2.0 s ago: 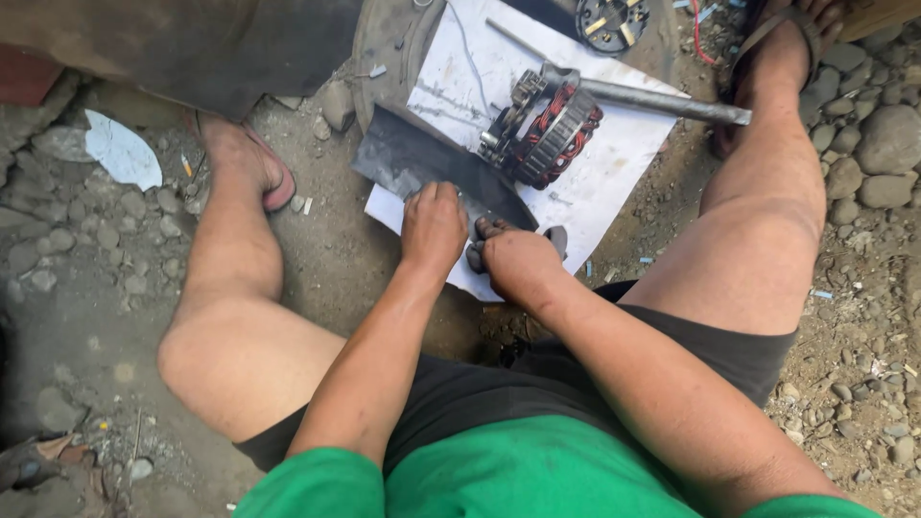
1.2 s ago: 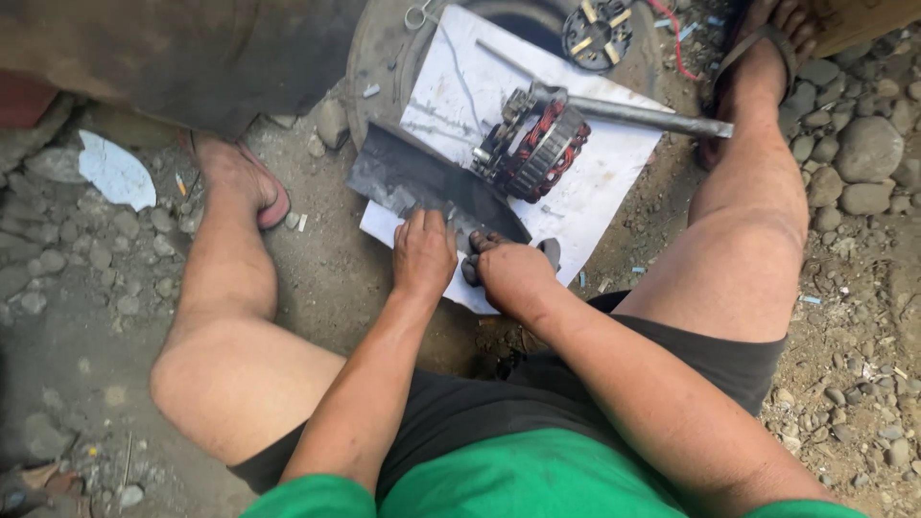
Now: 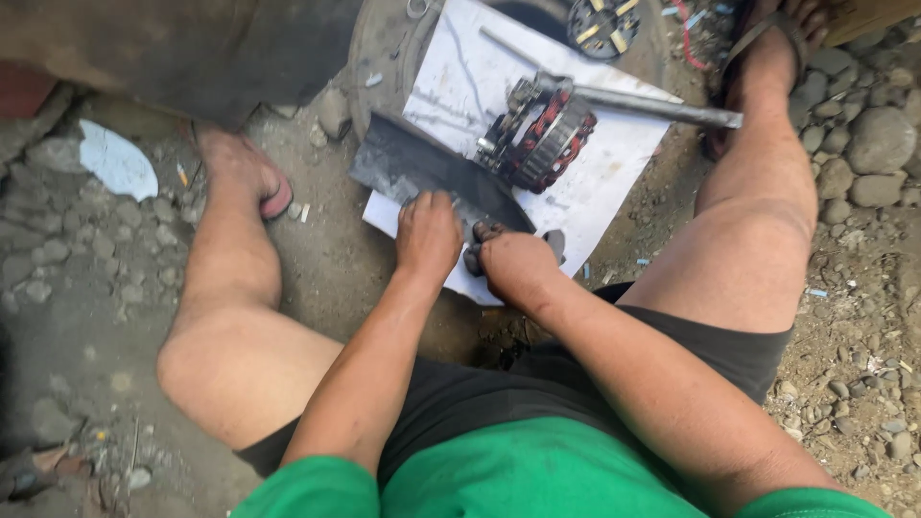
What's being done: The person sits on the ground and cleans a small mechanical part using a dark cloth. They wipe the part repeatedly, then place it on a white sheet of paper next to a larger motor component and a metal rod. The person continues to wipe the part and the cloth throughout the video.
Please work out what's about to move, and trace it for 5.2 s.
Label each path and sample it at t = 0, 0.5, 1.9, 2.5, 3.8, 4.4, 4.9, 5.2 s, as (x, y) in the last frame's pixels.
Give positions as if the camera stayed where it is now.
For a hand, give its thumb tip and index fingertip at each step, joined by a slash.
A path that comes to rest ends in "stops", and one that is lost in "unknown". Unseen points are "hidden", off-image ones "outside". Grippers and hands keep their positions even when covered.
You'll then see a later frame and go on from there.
dark gray cloth: (553, 245) (553, 245) (553, 241) (488, 232) (638, 263) (796, 285) (623, 156) (600, 171)
small dark mechanical part: hidden hidden hidden (444, 231) (583, 258) hidden hidden hidden
left hand: (451, 217)/(445, 211) (455, 213)/(449, 207) (451, 219)/(440, 218) (450, 232)/(447, 240) (579, 284)/(589, 241) (626, 173)/(639, 155) (512, 58)/(512, 51) (514, 72)/(513, 67)
right hand: (494, 255)/(496, 260) (489, 251)/(492, 258) (491, 253)/(493, 254) (473, 257)/(470, 249) (593, 254)/(612, 230) (771, 231)/(776, 214) (628, 105)/(636, 111) (611, 128)/(609, 133)

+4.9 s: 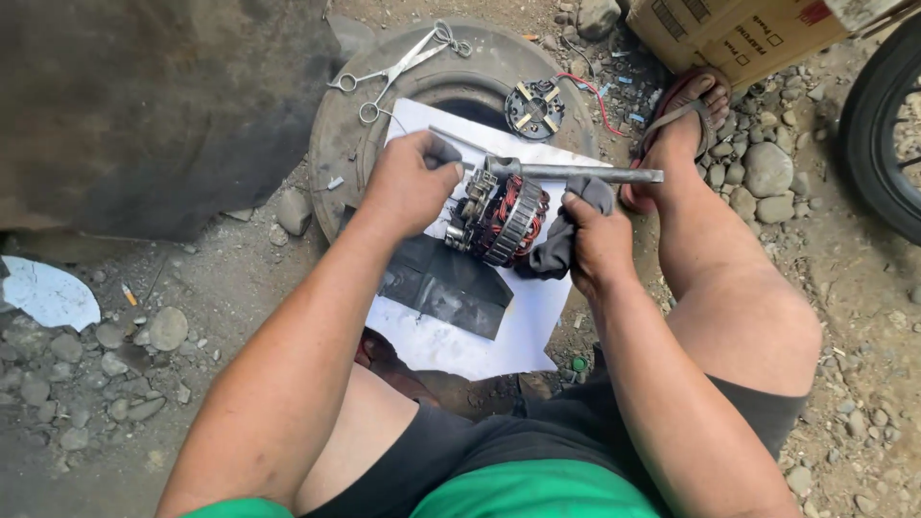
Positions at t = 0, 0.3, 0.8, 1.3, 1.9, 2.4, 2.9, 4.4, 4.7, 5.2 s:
dark gray cloth: (564, 230) (543, 240) (549, 235) (539, 177) (532, 183) (546, 225) (543, 233) (551, 248) (550, 251) (555, 244)
alternator stator with copper windings: (499, 217) (492, 223) (493, 220) (486, 222) (486, 226) (496, 227) (502, 229) (526, 239) (527, 242) (520, 233)
left hand: (461, 168)/(458, 161) (459, 174)/(457, 169) (451, 173)/(451, 171) (447, 186)/(443, 181) (441, 196)/(436, 190) (452, 175)/(448, 171) (483, 197)/(478, 189) (523, 225)/(536, 219) (523, 226)/(535, 219) (514, 226)/(516, 211)
right hand: (560, 190)/(566, 192) (545, 204)/(544, 208) (553, 187)/(551, 207) (501, 185)/(534, 200) (495, 199)/(532, 204) (525, 221)/(539, 227) (529, 238)/(526, 242) (541, 218)/(544, 219) (537, 222)/(540, 220) (546, 216)/(547, 220)

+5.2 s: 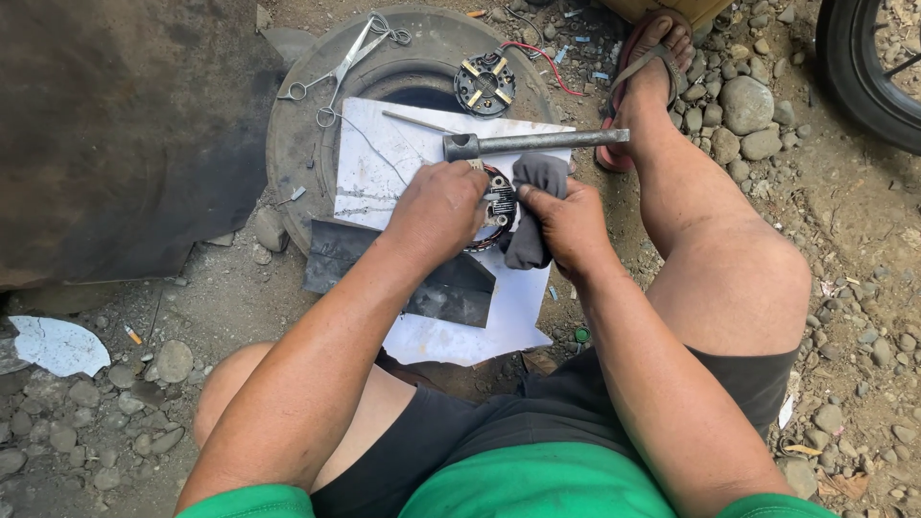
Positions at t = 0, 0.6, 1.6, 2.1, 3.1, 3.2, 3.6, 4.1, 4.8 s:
dark gray cloth: (532, 211) (531, 220) (521, 223) (516, 225) (505, 225) stops
left hand: (483, 200)/(483, 184) (472, 194)/(475, 195) (466, 198)/(469, 201) (464, 199)/(471, 200) (473, 196)/(477, 198) (475, 199)/(475, 199) (472, 201)/(474, 198) (475, 203)/(480, 208) (490, 206)/(488, 208)
right hand: (518, 185)/(520, 188) (509, 194)/(514, 194) (502, 189)/(497, 183) stops

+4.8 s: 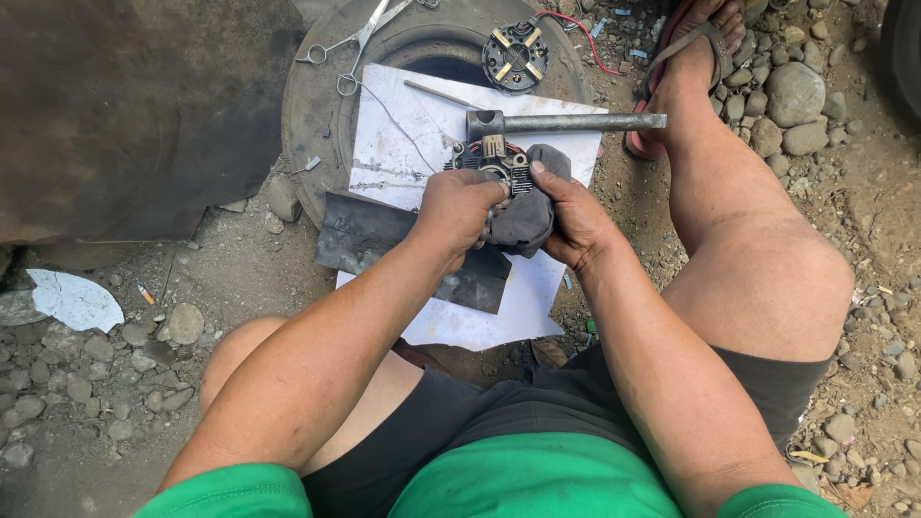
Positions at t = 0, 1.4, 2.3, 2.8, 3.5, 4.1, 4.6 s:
dark gray cloth: (528, 207) (528, 207) (531, 210) (592, 283) (515, 315) (521, 284) (511, 286)
small dark mechanical part: hidden hidden hidden (540, 260) (477, 279) (488, 258) (488, 255)
left hand: (511, 189)/(508, 191) (497, 188)/(497, 182) (472, 178)/(467, 174) (525, 273)/(508, 253) (469, 272)/(476, 244) (482, 252)/(483, 235) (487, 239)/(482, 225)
right hand: (522, 167)/(513, 167) (524, 166)/(516, 167) (526, 166)/(519, 173) (560, 256)/(578, 249) (485, 278)/(506, 271) (505, 244)/(522, 252) (491, 251)/(508, 251)

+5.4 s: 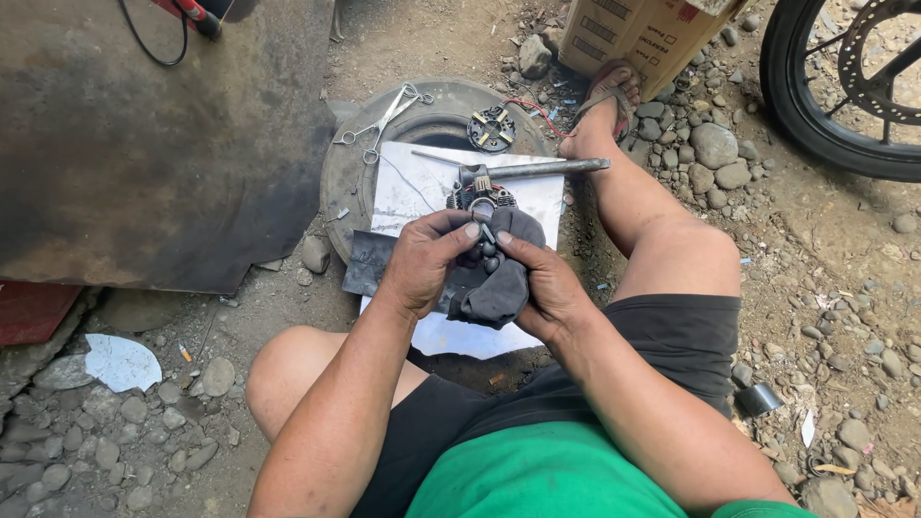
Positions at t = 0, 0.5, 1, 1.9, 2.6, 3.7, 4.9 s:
dark gray cloth: (504, 273) (504, 274) (508, 270) (509, 269) (457, 306) (445, 298) (403, 241)
dark sandpaper sheet: (373, 265) (373, 265) (373, 265) (373, 265) (426, 273) (365, 276) (349, 267)
small dark mechanical part: (486, 233) (488, 234) (486, 236) (493, 237) (382, 261) (242, 230) (212, 208)
left hand: (478, 227)/(480, 223) (479, 227)/(481, 223) (478, 232)/(477, 234) (493, 234)/(488, 231) (392, 269)/(383, 271) (244, 231)/(240, 232) (224, 212)/(212, 216)
right hand: (491, 236)/(488, 233) (495, 241)/(492, 236) (495, 232)/(492, 230) (495, 233)/(494, 233) (476, 317)/(469, 318) (430, 291)/(434, 279) (406, 262)/(412, 254)

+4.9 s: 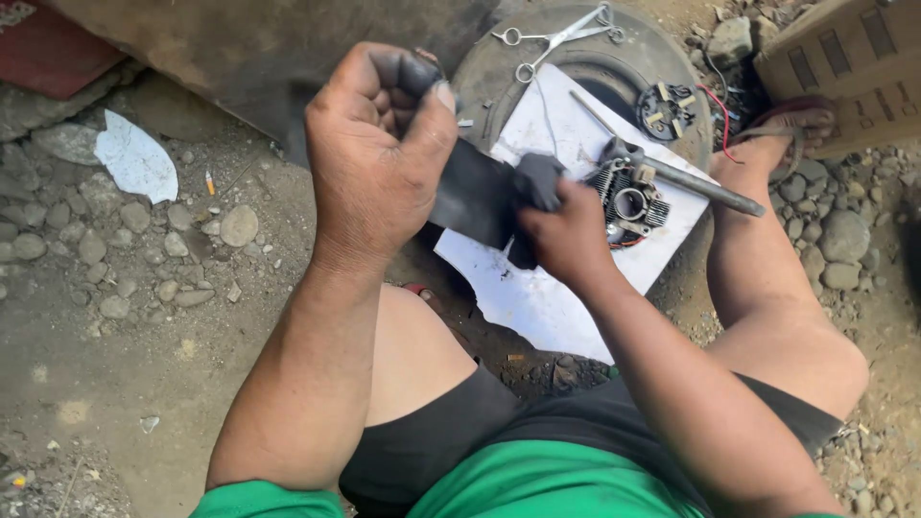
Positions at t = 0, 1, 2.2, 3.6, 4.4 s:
dark gray cloth: (535, 194) (535, 276) (584, 295) stops
dark sandpaper sheet: (463, 194) (482, 184) stops
small dark mechanical part: (433, 75) (502, 212) hidden hidden hidden
left hand: (444, 88)/(427, 85) (507, 226)/(495, 219) (508, 255)/(503, 249) (512, 257)/(507, 254) (511, 272)/(507, 266)
right hand: (525, 219)/(537, 213) (528, 265)/(533, 270) (527, 317)/(524, 318) stops

